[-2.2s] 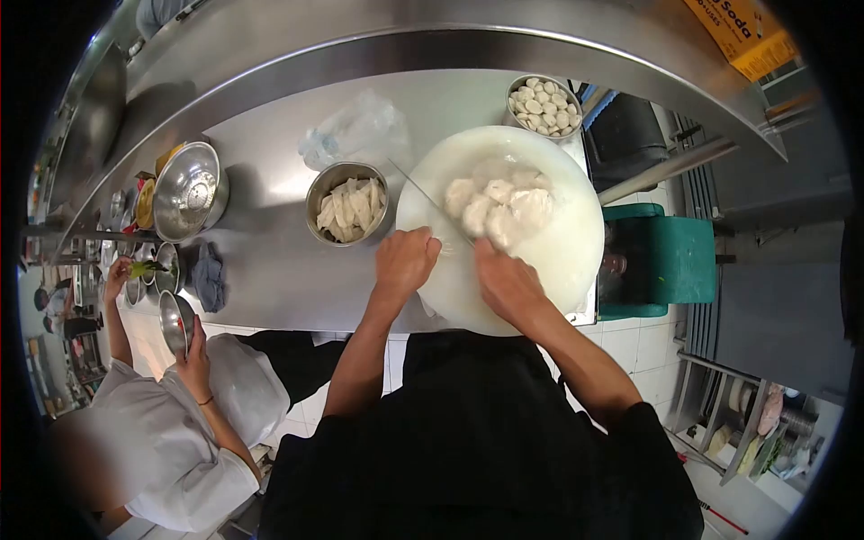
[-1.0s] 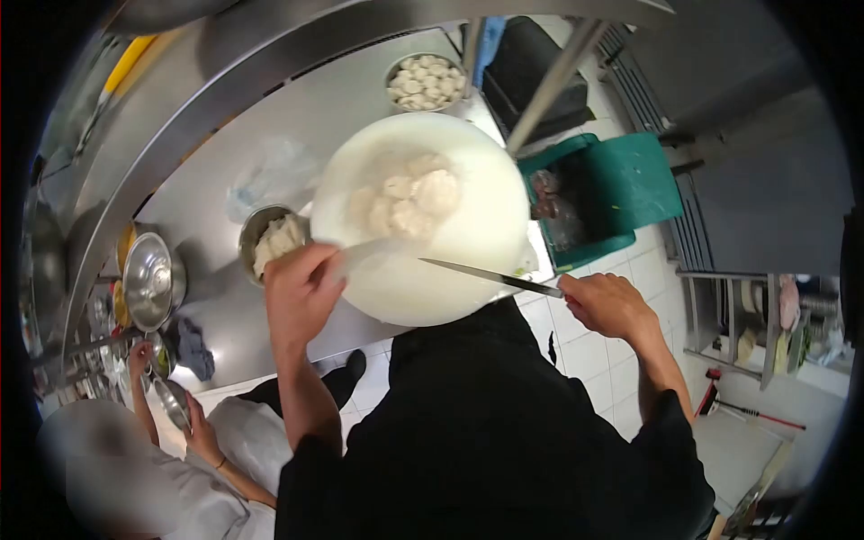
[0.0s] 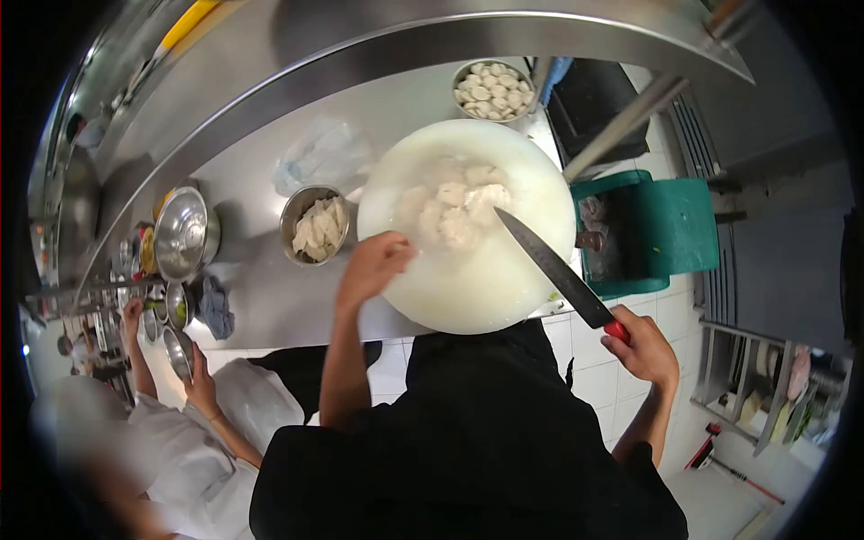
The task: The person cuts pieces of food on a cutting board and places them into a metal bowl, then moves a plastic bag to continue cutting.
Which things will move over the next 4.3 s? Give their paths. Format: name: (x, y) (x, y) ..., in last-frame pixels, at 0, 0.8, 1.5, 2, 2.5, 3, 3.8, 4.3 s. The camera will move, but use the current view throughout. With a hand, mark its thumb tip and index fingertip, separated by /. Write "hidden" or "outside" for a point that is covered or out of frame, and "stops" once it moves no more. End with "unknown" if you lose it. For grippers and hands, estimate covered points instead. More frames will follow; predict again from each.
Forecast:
red-handled chef's knife: (567, 279) (538, 225) (428, 248) (439, 252) (446, 234) (443, 233) (447, 234) (476, 263)
clear plastic bag of fish cakes: (455, 205) (480, 156) stops
round white fish cake: hidden hidden (369, 204) (378, 199) (393, 188) (391, 187) (403, 194) (425, 230)
left hand: (406, 250)/(404, 248) (448, 184)/(432, 156) (334, 180)/(357, 190) (342, 170)/(364, 183) (348, 172)/(395, 160) (389, 172)/(392, 161) (403, 175)/(405, 165) (417, 242)/(436, 216)
right hand: (607, 341)/(612, 326) (561, 281)/(569, 275) (468, 299)/(472, 283) (482, 299)/(479, 285) (482, 284)/(487, 279) (473, 282)/(482, 277) (478, 291)/(489, 285) (517, 307)/(523, 300)

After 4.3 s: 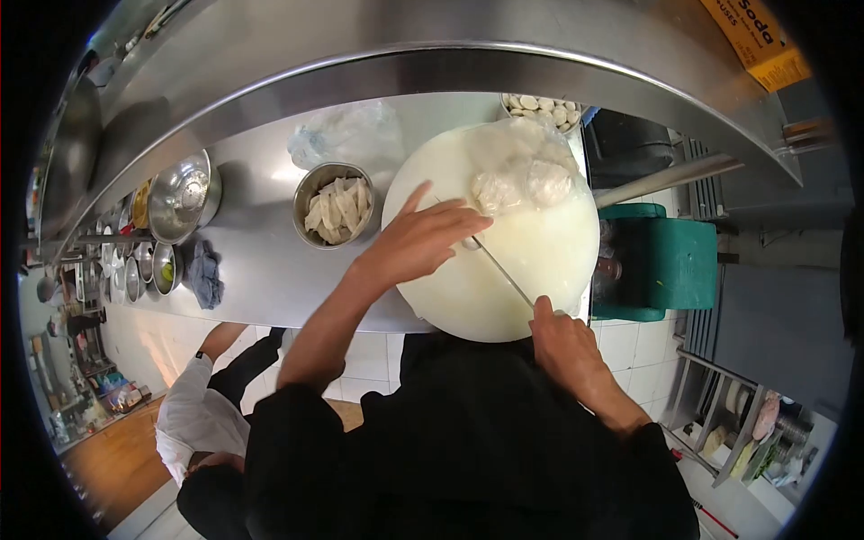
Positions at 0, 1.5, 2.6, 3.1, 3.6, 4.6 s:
red-handled chef's knife: (506, 275) (530, 284) (507, 274) (531, 264) (497, 299) (463, 271)
round white fish cake: (463, 235) (418, 224) (463, 260) (452, 251) (368, 216) (427, 253)
left hand: (451, 246)/(478, 223) (414, 250)/(434, 203) (453, 283)/(464, 263) (458, 260)/(450, 236) (367, 217)/(356, 198) (414, 269)/(422, 252)
right hand: (539, 325)/(546, 320) (559, 347)/(563, 329) (541, 340)/(548, 323) (561, 327)/(567, 311) (539, 352)/(542, 332) (508, 332)/(506, 318)

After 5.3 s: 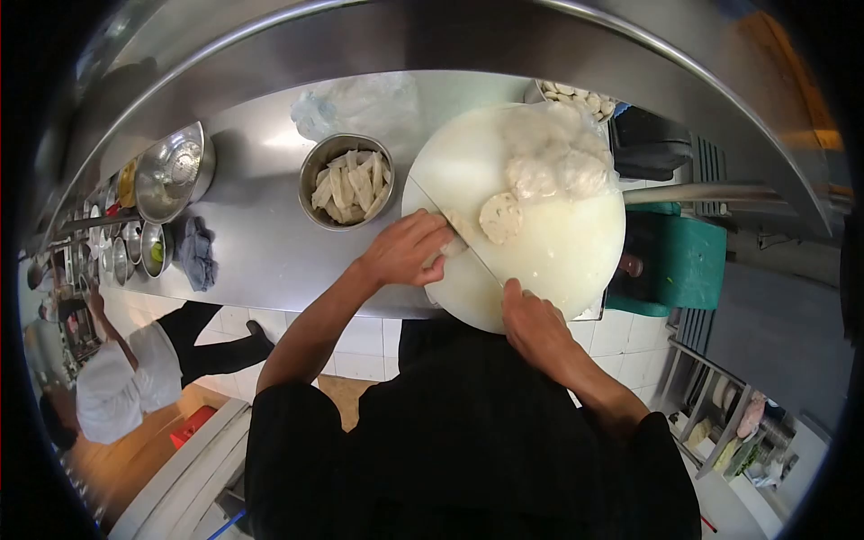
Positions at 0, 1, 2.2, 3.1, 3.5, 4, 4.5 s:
red-handled chef's knife: (474, 252) (469, 247) (547, 247) (458, 262) (513, 249) (502, 270) (486, 245)
round white fish cake: (454, 236) (449, 233) (459, 218) (460, 219) (505, 208) stops
round fish cake half: (501, 217) (501, 217) (501, 217) (316, 239) (469, 251) (476, 245) (475, 243)
left hand: (436, 254)/(449, 234) (427, 251)/(432, 241) (441, 246)/(445, 234) (307, 244)/(306, 219) (448, 269)/(467, 252) (455, 260)/(468, 244) (455, 259)/(467, 242)
right hand: (513, 309)/(516, 301) (507, 296)/(510, 288) (561, 319)/(575, 304) (491, 314)/(489, 290) (539, 312)/(544, 294) (542, 339)/(542, 330) (517, 303)/(524, 298)

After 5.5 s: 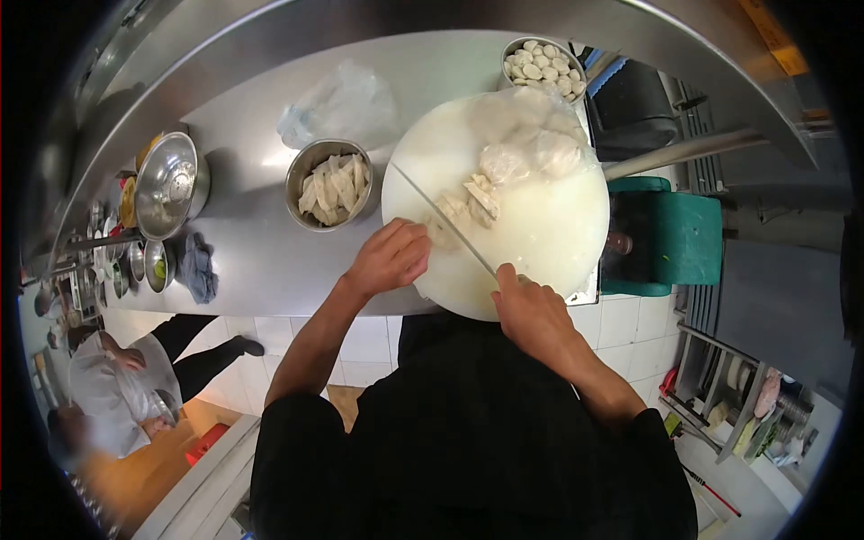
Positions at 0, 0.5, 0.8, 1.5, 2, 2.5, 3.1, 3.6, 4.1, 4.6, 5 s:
red-handled chef's knife: (460, 236) (449, 248) (489, 241) (587, 282) (564, 273) (564, 274) (557, 264) (558, 267) (601, 266) (582, 266) (494, 226)
round white fish cake: (482, 197) (482, 197) (482, 197) (464, 197) (432, 205) (400, 215) (317, 143) (341, 174) hidden hidden hidden
round fish cake half: (447, 223) (447, 220) (449, 223) (444, 204) (422, 209) (400, 215) (316, 144) (341, 174) hidden hidden hidden
round white fish cake: hidden hidden hidden hidden hidden hidden hidden hidden (503, 153) (425, 186) (387, 184)
left hand: (423, 253)/(426, 245) (421, 248)/(426, 242) (422, 252)/(431, 241) (446, 236)/(484, 219) (438, 186)/(426, 170) (422, 220)/(418, 217) (329, 136)/(319, 130) (359, 194)/(331, 159) (502, 162)/(498, 135) (433, 207)/(417, 173) (343, 154)/(379, 166)
right hand: (504, 296)/(509, 288) (499, 299)/(499, 287) (521, 298)/(537, 286) (613, 347)/(615, 327) (606, 303)/(618, 305) (602, 304)/(612, 308) (593, 296)/(603, 301) (596, 299)/(607, 303) (621, 314)/(623, 319) (612, 324)/(612, 314) (534, 298)/(538, 281)

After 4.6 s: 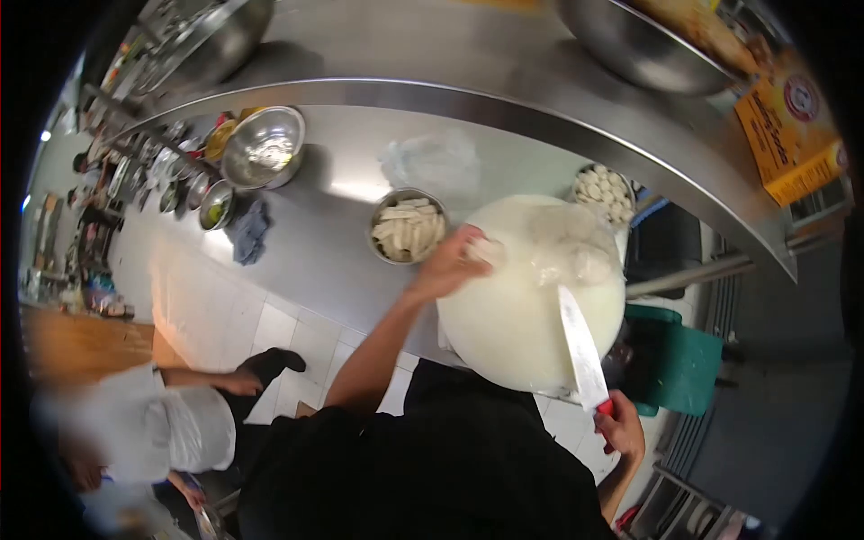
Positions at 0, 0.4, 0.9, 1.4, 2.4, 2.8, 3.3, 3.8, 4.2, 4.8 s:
red-handled chef's knife: (585, 360) (527, 300) (503, 283) (509, 282) (513, 282) (513, 281) (529, 296) (538, 312) (531, 304) (554, 346)
round white fish cake: (486, 251) (458, 238) (474, 233) (482, 231) (503, 229) (501, 231) (515, 254) (527, 270) (524, 267) (483, 245)
left hand: (486, 270)/(483, 239) (434, 200)/(458, 222) (453, 193)/(477, 216) (462, 191)/(485, 213) (510, 218)/(510, 208) (509, 213)/(508, 208) (480, 226)/(458, 199) (514, 275)/(533, 273) (512, 272)/(533, 266) (481, 252)/(486, 225)
right hand: (596, 415)/(599, 408) (539, 368)/(547, 355) (512, 347)/(524, 336) (516, 349)/(527, 339) (519, 340)/(527, 339) (519, 335)/(527, 334) (537, 360)/(546, 353) (547, 365)/(555, 361) (542, 350)/(544, 343) (565, 397)/(577, 392)

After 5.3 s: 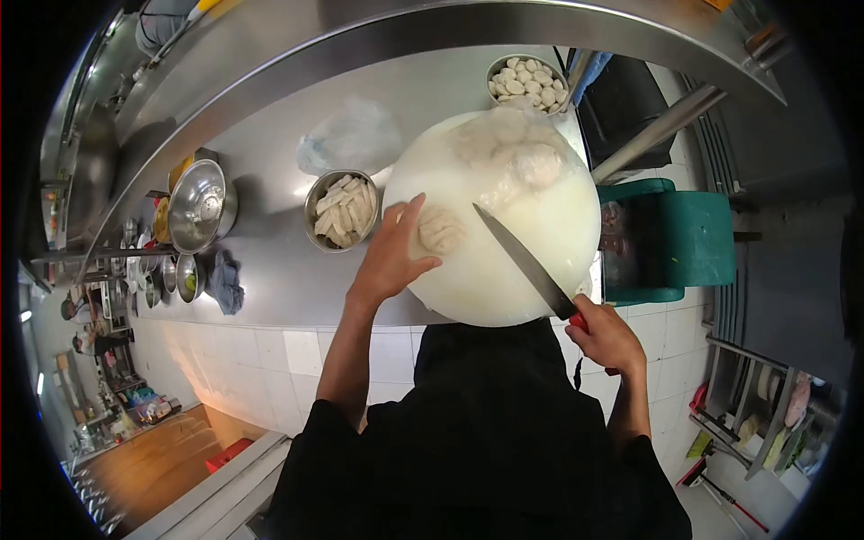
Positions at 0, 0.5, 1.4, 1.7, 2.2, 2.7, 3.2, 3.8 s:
red-handled chef's knife: (535, 273) (518, 261) (460, 233) (461, 239) (463, 254) (456, 236) (451, 251) (534, 234)
round white fish cake: (439, 229) (442, 235) (445, 235) (446, 235) (443, 229) (450, 224) stops
left hand: (440, 258)/(425, 202) (433, 263)/(433, 236) (437, 255)/(445, 235) (426, 252)/(433, 239) (428, 246)/(435, 235) (425, 248)/(428, 240) (423, 245)/(426, 238) (423, 246)/(432, 233)
right hand: (567, 328)/(579, 317) (554, 320)/(563, 310) (501, 288)/(504, 278) (511, 303)/(512, 292) (507, 316)/(509, 306) (503, 298)/(508, 290) (497, 311)/(499, 303) (548, 291)/(562, 282)

